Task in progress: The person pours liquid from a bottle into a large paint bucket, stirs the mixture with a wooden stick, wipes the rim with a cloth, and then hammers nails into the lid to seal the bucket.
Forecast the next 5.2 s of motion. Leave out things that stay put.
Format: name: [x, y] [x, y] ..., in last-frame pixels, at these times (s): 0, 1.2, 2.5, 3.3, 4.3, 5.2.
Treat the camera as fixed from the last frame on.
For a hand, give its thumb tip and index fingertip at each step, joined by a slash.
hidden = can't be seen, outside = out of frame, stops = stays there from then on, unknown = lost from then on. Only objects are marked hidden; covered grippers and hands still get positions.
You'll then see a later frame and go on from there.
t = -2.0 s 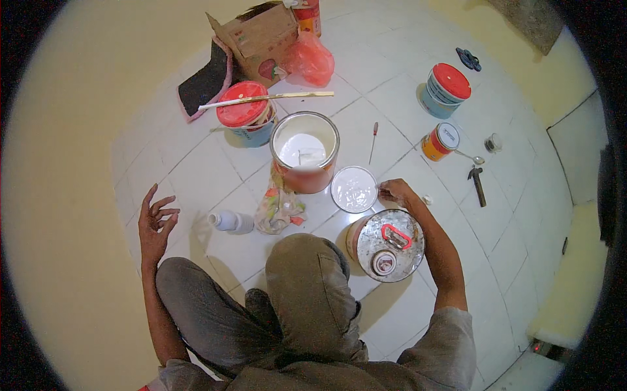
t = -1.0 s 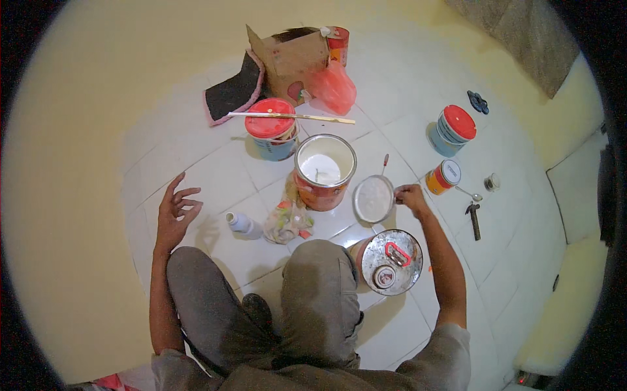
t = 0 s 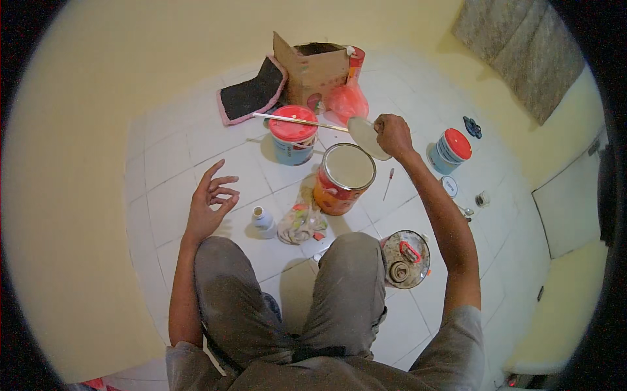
round Jotun paint can lid: [366, 137] [346, 166] [337, 165] stops
left hand: [235, 195]/[222, 159] [228, 197]/[216, 165] [301, 226]/[298, 226] [297, 231]/[299, 235] [312, 226]/[317, 237] [307, 228]/[310, 234]
right hand: [378, 129]/[377, 126] [331, 189]/[337, 181] [299, 228]/[302, 223] [320, 184]/[305, 183] [327, 191]/[318, 189] [313, 190]/[306, 190]

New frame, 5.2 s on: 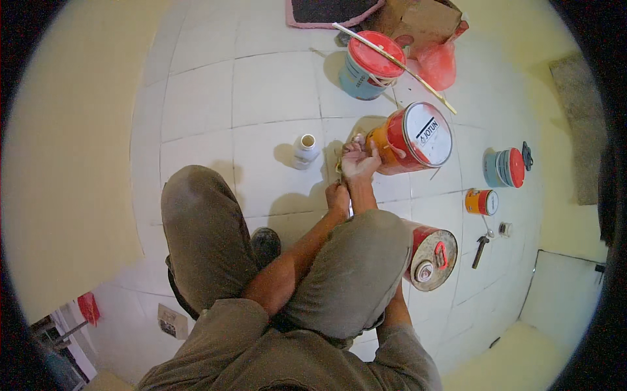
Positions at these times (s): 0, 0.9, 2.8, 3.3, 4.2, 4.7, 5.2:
worn Jotun thinner can with red handle: [429, 257] [431, 244] [436, 195] [427, 182] [412, 173] [415, 171] [418, 171]
stained cloth rag: [344, 161] [345, 181] stops
small white plastic bottle: [305, 151] [316, 148] [332, 145] stops
left hand: [352, 179]/[352, 186] [332, 153]/[310, 145] [365, 181]/[361, 172] [382, 189]/[395, 179] [376, 186]/[396, 181] [381, 184]/[401, 181] [384, 184]/[406, 185]
right hand: [378, 144]/[371, 140] [440, 277]/[448, 272] [473, 181]/[476, 172] [417, 133]/[423, 122] [376, 114]/[387, 107] [375, 110]/[383, 100] [375, 106]/[380, 98]

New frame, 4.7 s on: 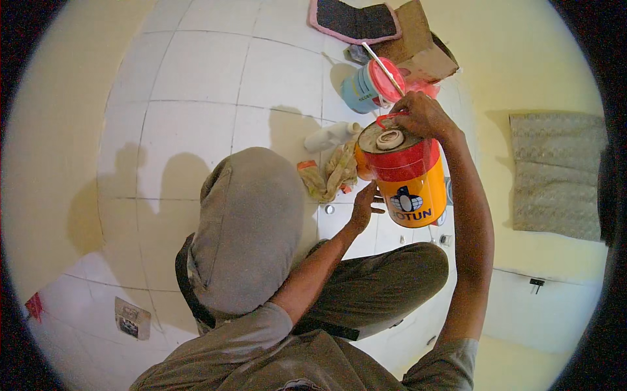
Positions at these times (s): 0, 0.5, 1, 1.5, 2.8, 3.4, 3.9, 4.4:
worn Jotun thinner can with red handle: [404, 173] [408, 174] [410, 172] [411, 172] [418, 174] stops
left hand: [371, 180]/[381, 180] [374, 180]/[387, 184] [376, 179]/[391, 184] [381, 180]/[395, 182] [390, 185]/[406, 184] [393, 185]/[409, 187] stops

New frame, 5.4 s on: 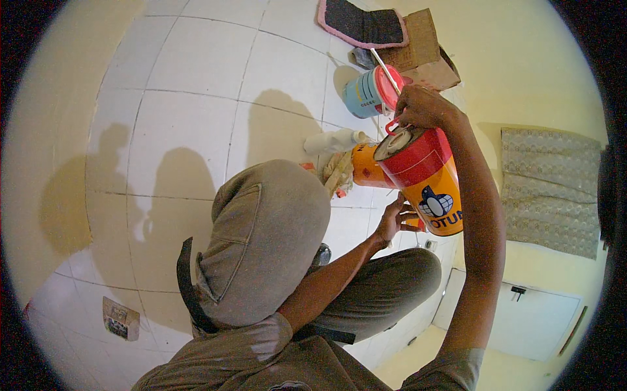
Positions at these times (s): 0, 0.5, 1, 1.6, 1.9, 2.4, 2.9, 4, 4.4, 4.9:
worn Jotun thinner can with red handle: [422, 181] [422, 179] [423, 180] [423, 180] [421, 180] [413, 181] [400, 192] [404, 236] [404, 229] [403, 224]
left hand: [397, 192]/[411, 191] [399, 192]/[413, 192] [399, 191]/[413, 191] [398, 191]/[414, 193] [397, 191]/[412, 191] [376, 188]/[387, 188] [338, 180]/[331, 171] [310, 179]/[314, 166] [306, 183]/[312, 176] [321, 188]/[318, 175]
right hand: [401, 119]/[400, 114] [401, 118]/[400, 115] [404, 120]/[402, 115] [403, 119]/[400, 113] [403, 119]/[402, 113] [400, 129]/[410, 126] [439, 189]/[438, 184] [424, 241]/[423, 238] [419, 233]/[418, 230] [416, 227]/[416, 226]

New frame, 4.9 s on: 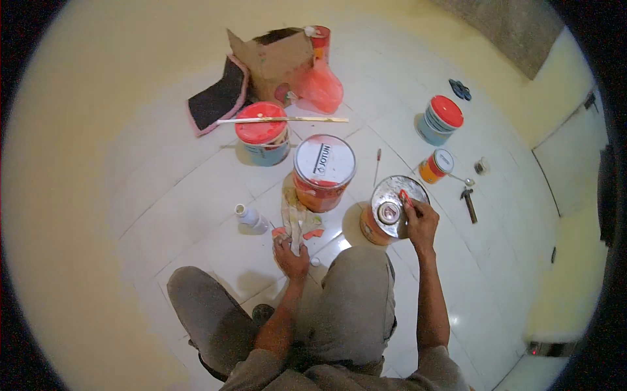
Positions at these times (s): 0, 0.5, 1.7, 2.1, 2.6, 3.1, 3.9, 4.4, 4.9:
worn Jotun thinner can with red handle: [394, 210] [394, 213] [402, 182] [185, 207] [125, 285] [147, 290] stops
left hand: [301, 243]/[289, 237] [308, 235]/[299, 226] [384, 155]/[393, 141] [119, 179]/[114, 158] [106, 278]/[103, 277] [126, 291]/[121, 291] [140, 236]/[134, 228] [351, 154]/[337, 133] [349, 159]/[334, 142]
right hand: [407, 203]/[410, 199] [408, 205]/[410, 201] [424, 155]/[426, 143] [401, 24]/outside [378, 149]/[372, 132] [391, 211]/[391, 203] [391, 188]/[391, 184] [411, 137]/[410, 135] [362, 79]/[361, 82]

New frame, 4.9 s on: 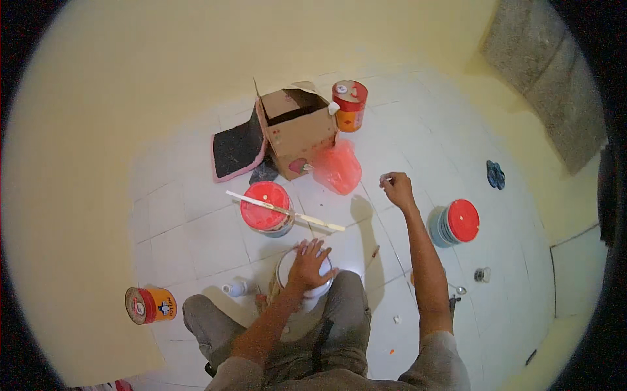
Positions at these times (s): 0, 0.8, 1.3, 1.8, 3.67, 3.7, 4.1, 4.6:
shiny-topped Jotun can with red handle: [349, 106] [347, 107] [354, 108] [378, 153] [364, 319] [374, 321] [366, 318] [364, 321]
claw hammer: [454, 306] [454, 306] [454, 306] [454, 306] [454, 306] [454, 306] [446, 312] [386, 278]
left hand: [335, 268]/[328, 247] [334, 282]/[327, 265] [336, 281]/[328, 260] [335, 273]/[328, 253] [351, 311]/[356, 301] [351, 312]/[357, 302] [344, 303]/[348, 294] [338, 300]/[341, 292]
right hand: [381, 177]/[381, 177] [351, 99]/[359, 101] [361, 105]/[363, 104] [384, 147]/[386, 138] [443, 310]/[452, 308] [447, 312]/[459, 310] [436, 318]/[442, 322] [381, 284]/[383, 285]

